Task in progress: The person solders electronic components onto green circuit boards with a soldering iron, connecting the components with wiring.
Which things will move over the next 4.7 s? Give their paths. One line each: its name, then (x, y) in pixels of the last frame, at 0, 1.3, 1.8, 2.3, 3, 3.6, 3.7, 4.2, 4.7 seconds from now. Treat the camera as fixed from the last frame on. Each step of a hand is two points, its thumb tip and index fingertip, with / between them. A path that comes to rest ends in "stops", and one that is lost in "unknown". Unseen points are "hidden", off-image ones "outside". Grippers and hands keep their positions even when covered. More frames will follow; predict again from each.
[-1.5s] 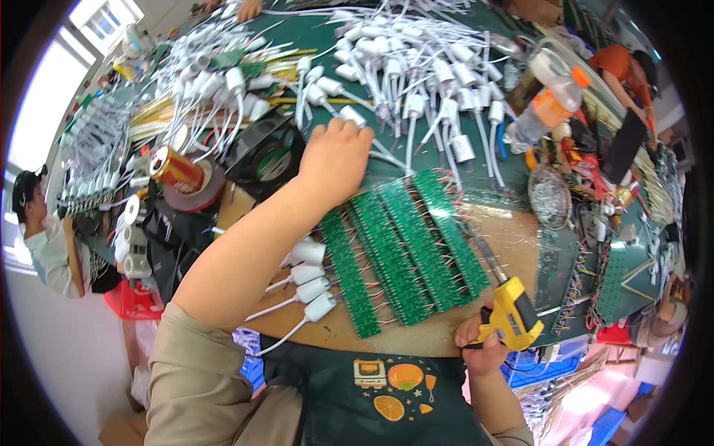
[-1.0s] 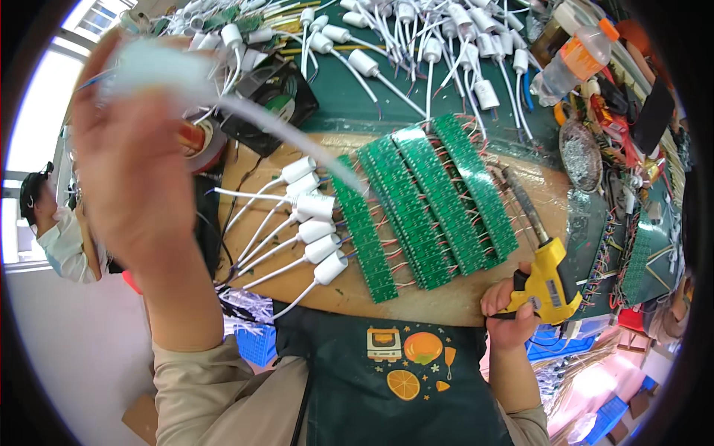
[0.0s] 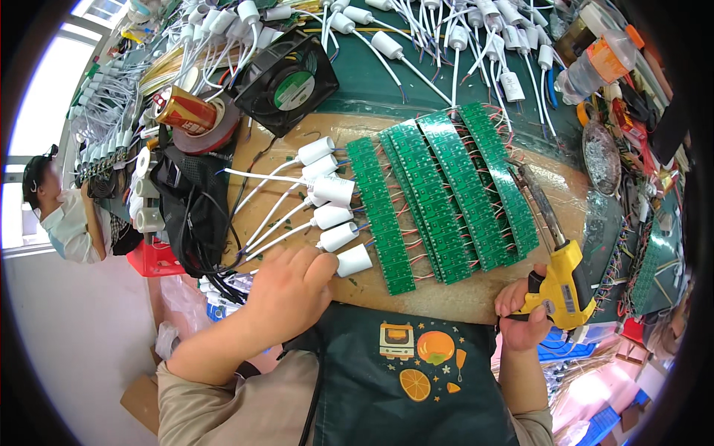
yellow soldering gun: (562, 283) (509, 324) (498, 322) (495, 316) (502, 320) (503, 320) (502, 321) (494, 319) (515, 325)
left hand: (319, 282)/(328, 266) (368, 269)/(367, 263) (364, 263)/(365, 257) (365, 263)/(366, 256) (365, 262)/(367, 254) (371, 271)/(367, 264) (368, 270)/(367, 263) (370, 264)/(365, 262) (370, 263)/(367, 260)
right hand: (543, 311)/(536, 258) (480, 358)/(474, 336) (473, 356)/(472, 350) (474, 355)/(467, 325) (483, 359)/(469, 328) (483, 357)/(468, 335) (482, 357)/(470, 342) (473, 354)/(471, 349) (486, 364)/(477, 345)

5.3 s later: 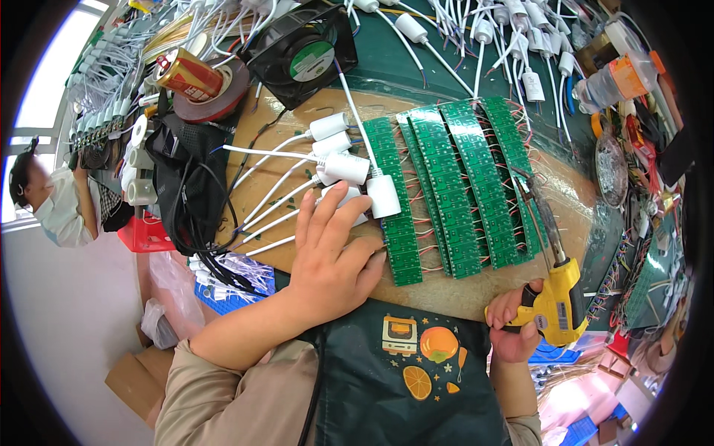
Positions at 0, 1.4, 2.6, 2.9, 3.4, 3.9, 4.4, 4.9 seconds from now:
yellow soldering gun: (557, 299) (560, 299) (560, 298) (556, 303) (506, 337) (496, 327) stops
white socket with cable: (366, 4) (366, 4) (373, 275) (362, 256) stops
left hand: (370, 256)/(374, 244) (405, 67)/(417, 59) (370, 291)/(394, 276) (361, 269)/(377, 255) (367, 260)/(375, 255) (374, 266)/(376, 259) unknown
right hand: (533, 328)/(531, 275) (531, 325)/(534, 271) (537, 323)/(532, 274) (526, 332)/(527, 277) (476, 366)/(475, 354) (470, 359)/(469, 351) (474, 362)/(468, 345) (480, 361)/(468, 335)

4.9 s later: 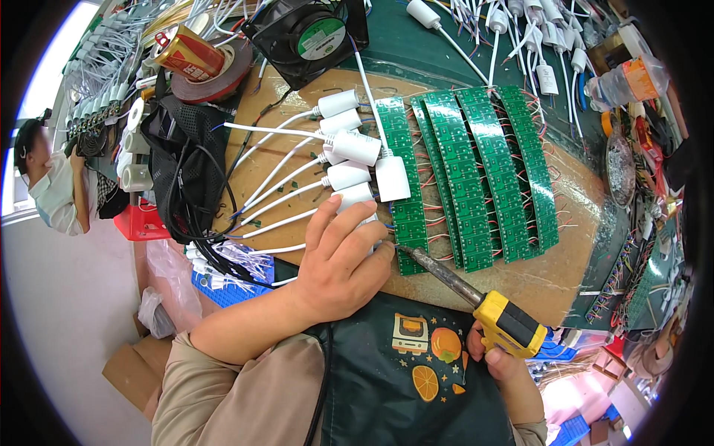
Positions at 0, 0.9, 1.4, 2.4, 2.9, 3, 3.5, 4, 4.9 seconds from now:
yellow soldering gun: (507, 321) (521, 323) (506, 319) (633, 252) (594, 272) (593, 271) (584, 260) (586, 261) (548, 329)
white socket with cable: (423, 13) (423, 13) (423, 13) (423, 13) (423, 13) (423, 13) (427, 9) (376, 23) (364, 267)
right hand: (487, 358)/(474, 330) (501, 363)/(481, 313) (487, 361)/(470, 329) (620, 259)/(616, 243) (581, 286)/(576, 251) (579, 285)/(576, 250) (563, 276)/(564, 247) (562, 275)/(568, 246) (519, 363)/(516, 301)

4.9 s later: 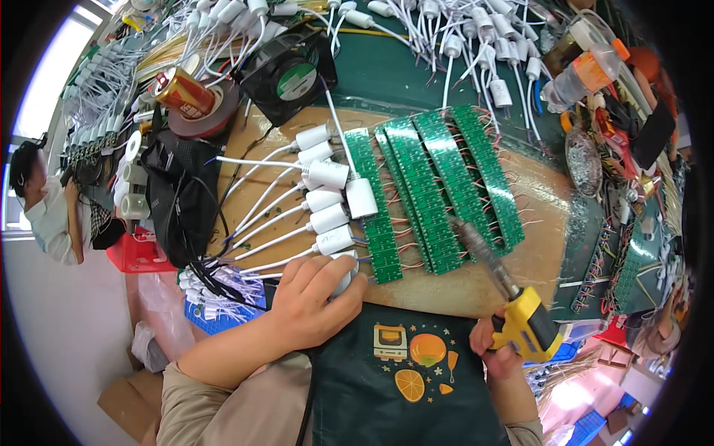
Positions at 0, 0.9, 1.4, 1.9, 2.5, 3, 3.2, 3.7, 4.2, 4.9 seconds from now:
yellow soldering gun: (527, 322) (483, 338) (482, 334) stops
right hand: (501, 357)/(492, 301) (461, 368)/(463, 364) (460, 369)/(455, 343) (464, 366)/(460, 353) (469, 370)/(456, 337) (468, 368)/(454, 335) (467, 367)/(453, 336) (465, 369)/(457, 340) (465, 368)/(458, 340) (469, 370)/(455, 331)

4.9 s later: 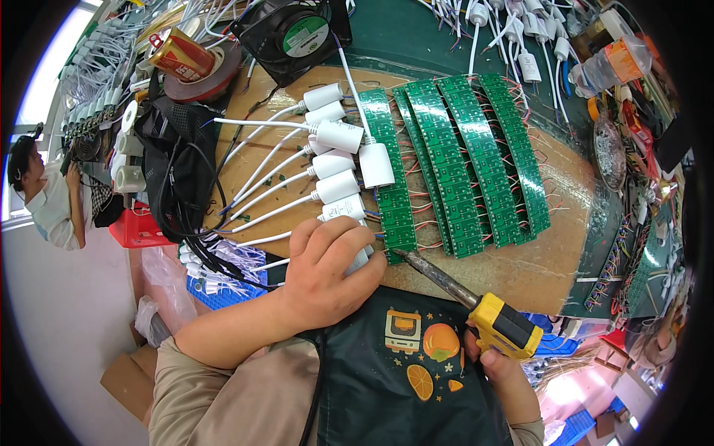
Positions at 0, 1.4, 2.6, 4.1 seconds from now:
yellow soldering gun: (502, 322) (552, 314) (611, 196) (623, 195)
left hand: (366, 267)/(380, 258) (367, 264)/(378, 258) (299, 220)/(309, 132) unknown
right hand: (482, 362)/(468, 318) (528, 350)/(517, 295) (615, 224)/(602, 215) (540, 257)/(563, 234)

